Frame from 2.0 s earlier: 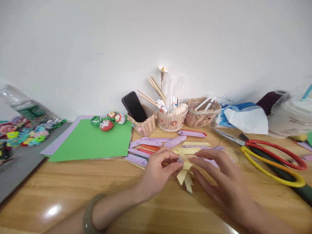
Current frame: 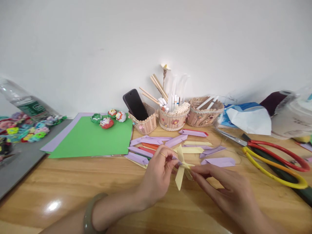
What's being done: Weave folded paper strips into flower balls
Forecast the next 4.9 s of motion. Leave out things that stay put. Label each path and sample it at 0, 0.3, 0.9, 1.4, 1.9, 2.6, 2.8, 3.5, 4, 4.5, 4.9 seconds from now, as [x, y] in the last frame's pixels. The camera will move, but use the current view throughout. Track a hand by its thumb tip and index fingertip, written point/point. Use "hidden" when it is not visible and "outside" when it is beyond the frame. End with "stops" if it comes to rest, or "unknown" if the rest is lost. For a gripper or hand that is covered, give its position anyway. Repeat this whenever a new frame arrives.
yellow and purple folded paper flower: [183, 166] [183, 164] [189, 179] [185, 169] [184, 167] [186, 182] [185, 182] [184, 181] [185, 178] [186, 178] [185, 166]
left hand: [174, 158]/[176, 162] [175, 156]/[177, 159] [191, 174]/[183, 171] [184, 168]/[183, 164] [184, 167]/[181, 167] [193, 177]/[182, 172] [190, 175]/[180, 171] [183, 171]/[180, 170] [185, 171]/[180, 168] [182, 166]/[185, 165] [184, 161]/[180, 161]
right hand: [196, 171]/[191, 174] [201, 173]/[198, 171] [189, 166]/[186, 166] [195, 174]/[184, 163] [195, 177]/[186, 167] [187, 170]/[188, 177] [185, 173]/[186, 177] [188, 172]/[185, 174] [190, 169]/[189, 175] [193, 171]/[192, 176] [198, 165]/[194, 164]

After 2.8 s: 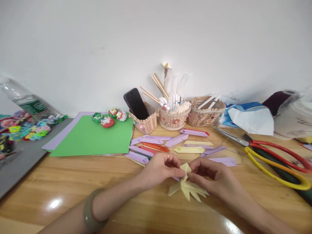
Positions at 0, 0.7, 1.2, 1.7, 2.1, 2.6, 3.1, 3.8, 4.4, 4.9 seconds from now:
yellow and purple folded paper flower: [186, 182] [185, 180] [185, 178] [186, 177] [185, 166] [185, 167] [183, 163] [178, 161] [189, 171] [187, 176]
left hand: [191, 174]/[180, 170] [184, 171]/[180, 169] [185, 171]/[180, 167] [182, 166]/[185, 165] [184, 161]/[181, 161] [182, 162]/[184, 164] [176, 159]/[180, 162] [173, 153]/[172, 154] [182, 162]/[180, 161] [192, 174]/[189, 165]
right hand: [185, 172]/[186, 177] [188, 172]/[185, 174] [191, 169]/[189, 175] [194, 170]/[193, 175] [199, 165]/[195, 164] [189, 167]/[190, 168] [191, 165]/[193, 168] [197, 162]/[198, 163] [195, 156]/[191, 161] [189, 165]/[188, 165]

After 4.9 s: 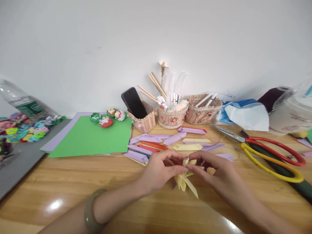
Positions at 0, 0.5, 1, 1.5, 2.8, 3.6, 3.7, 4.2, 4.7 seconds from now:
yellow and purple folded paper flower: [185, 173] [180, 167] [181, 167] [182, 174] [183, 175] [184, 162] [182, 157] [183, 159] [181, 161]
left hand: [190, 170]/[186, 162] [186, 164]/[180, 157] [183, 163]/[180, 158] [189, 171]/[178, 165] [182, 168]/[181, 164] [180, 159]/[179, 157] [179, 159]/[180, 159] [178, 162]/[185, 163] [173, 156]/[176, 160]
right hand: [187, 162]/[186, 162] [190, 164]/[183, 158] [186, 162]/[187, 166] [187, 166]/[189, 171] [187, 163]/[187, 168] [196, 161]/[190, 160] [197, 160]/[193, 158] [190, 160]/[191, 165] [191, 162]/[194, 167]

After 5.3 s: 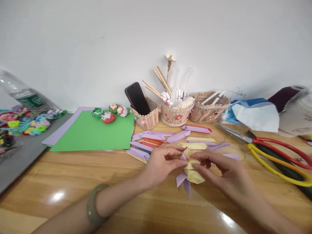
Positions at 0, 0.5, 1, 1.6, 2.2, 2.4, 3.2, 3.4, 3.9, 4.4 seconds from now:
left hand: [189, 163]/[187, 161] [181, 166]/[189, 167] [184, 166]/[186, 167] [187, 164]/[185, 163] [187, 162]/[184, 163] [189, 165]/[182, 163] [192, 167]/[190, 156] [191, 165]/[189, 155] [191, 164]/[184, 157] [194, 167]/[186, 162]
right hand: [193, 164]/[189, 159] [195, 165]/[191, 164] [193, 168]/[191, 162] [195, 163]/[195, 168] [215, 150]/[211, 157] [200, 160]/[196, 153] [199, 162]/[197, 164] [203, 165]/[192, 160] [197, 164]/[190, 157] [192, 162]/[195, 166]

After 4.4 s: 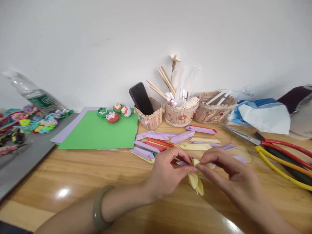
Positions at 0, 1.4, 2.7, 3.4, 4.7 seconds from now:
yellow and purple folded paper flower: [195, 175] [193, 176] [193, 180] [196, 169] [195, 171]
left hand: [199, 168]/[190, 163] [194, 166]/[187, 164] [191, 169]/[188, 167] [192, 164]/[194, 165] [191, 163]/[187, 163]
right hand: [197, 163]/[199, 167] [197, 163]/[198, 169] [199, 168]/[198, 173] [199, 162]/[205, 174] [202, 162]/[197, 161]

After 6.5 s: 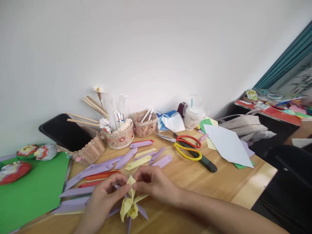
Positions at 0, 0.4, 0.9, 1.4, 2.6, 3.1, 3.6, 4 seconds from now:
yellow and purple folded paper flower: [131, 203] [129, 199] [130, 194] [131, 196] [122, 181] [129, 185] [132, 191] [132, 192]
left hand: [131, 181]/[128, 185] [130, 181]/[126, 182] [130, 182]/[127, 181] [124, 175]/[128, 167] [113, 173]/[110, 180] [120, 177]/[118, 177] [129, 181]/[126, 180] [129, 183]/[128, 179]
right hand: [128, 188]/[136, 187] [131, 182]/[133, 184] [131, 179]/[134, 187] [136, 181]/[132, 184] [128, 182]/[137, 194] [134, 171]/[132, 169] [130, 180]/[128, 180] [132, 182]/[129, 178]

